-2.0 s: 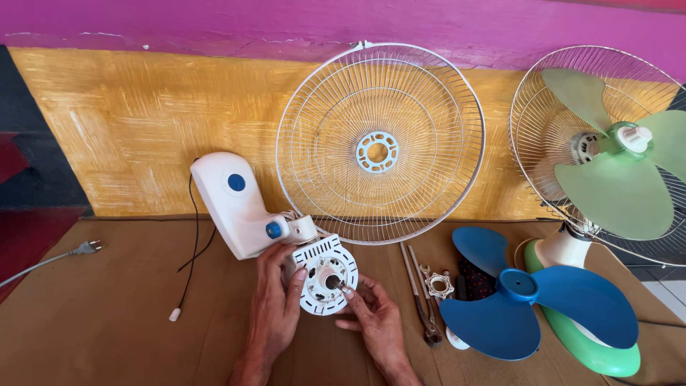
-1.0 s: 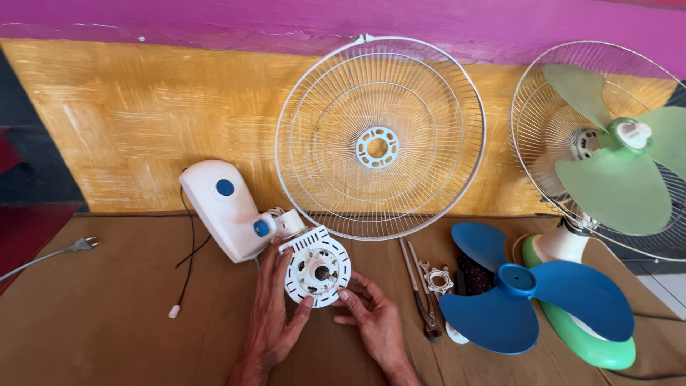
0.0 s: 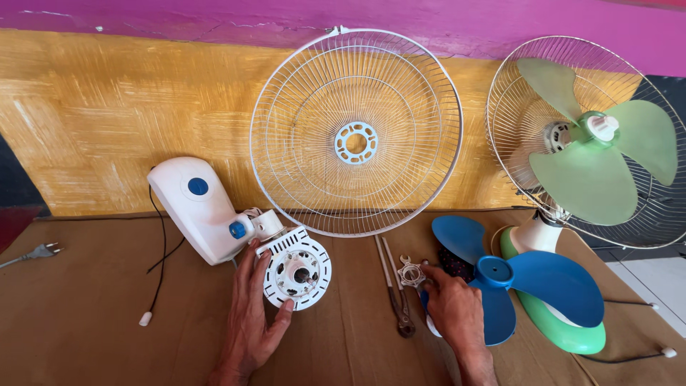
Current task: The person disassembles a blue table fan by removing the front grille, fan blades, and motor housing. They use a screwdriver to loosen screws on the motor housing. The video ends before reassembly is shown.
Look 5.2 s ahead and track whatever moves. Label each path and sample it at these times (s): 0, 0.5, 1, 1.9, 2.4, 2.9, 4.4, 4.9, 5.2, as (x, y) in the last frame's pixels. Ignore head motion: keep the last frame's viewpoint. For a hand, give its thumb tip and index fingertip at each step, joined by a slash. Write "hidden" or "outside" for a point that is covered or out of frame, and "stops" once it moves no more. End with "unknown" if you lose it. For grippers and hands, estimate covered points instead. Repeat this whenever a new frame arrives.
clear screwdriver with red cap: hidden hidden hidden (365, 264) (350, 265) (351, 264) (333, 251) stops
white star-shaped plastic lock nut: (411, 274) (407, 272) (403, 270) hidden hidden hidden hidden (367, 266) (367, 266)
left hand: (290, 300)/(263, 250) (289, 299)/(262, 250) (291, 302)/(263, 249) (289, 299)/(260, 250) (290, 298)/(259, 248) (289, 298)/(258, 248) (308, 300)/(262, 246) stops
right hand: (428, 285)/(425, 268) (432, 278)/(421, 263) (417, 272)/(418, 254) (368, 272)/(383, 256) (351, 273)/(366, 259) (354, 273)/(369, 257) (327, 260)/(331, 235) (329, 255)/(342, 236) (331, 258)/(334, 231)

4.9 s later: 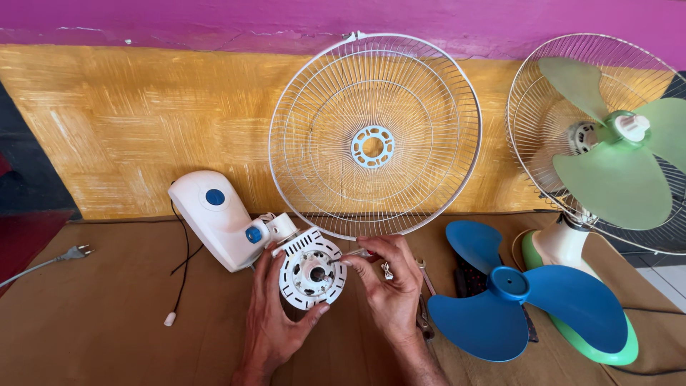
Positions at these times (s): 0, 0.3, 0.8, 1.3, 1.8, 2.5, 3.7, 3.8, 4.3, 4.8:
left hand: (324, 305)/(280, 250) (325, 305)/(281, 249) (323, 304)/(278, 248) (325, 303)/(279, 249) (325, 305)/(278, 248) (317, 299)/(279, 250) (313, 292)/(278, 252) stops
right hand: (348, 260)/(361, 241) (350, 262)/(353, 235) (350, 261)/(358, 233) (355, 267)/(354, 238) (350, 267)/(368, 253) (350, 263)/(361, 243) (351, 264)/(358, 238) (353, 263)/(355, 235) (344, 269)/(351, 242) (343, 266)/(350, 241)

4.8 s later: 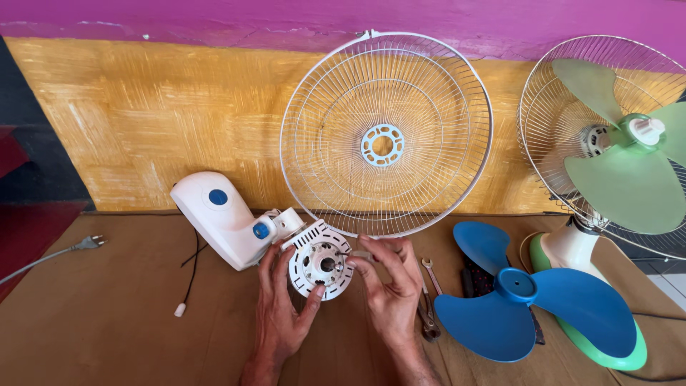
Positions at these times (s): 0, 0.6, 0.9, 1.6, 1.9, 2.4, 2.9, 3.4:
right hand: (353, 262)/(361, 237) (358, 259)/(371, 233) (359, 267)/(369, 249) (363, 259)/(374, 235) (360, 259)/(372, 234) (373, 260)/(387, 231) (370, 263)/(390, 238) (368, 261)/(378, 236)

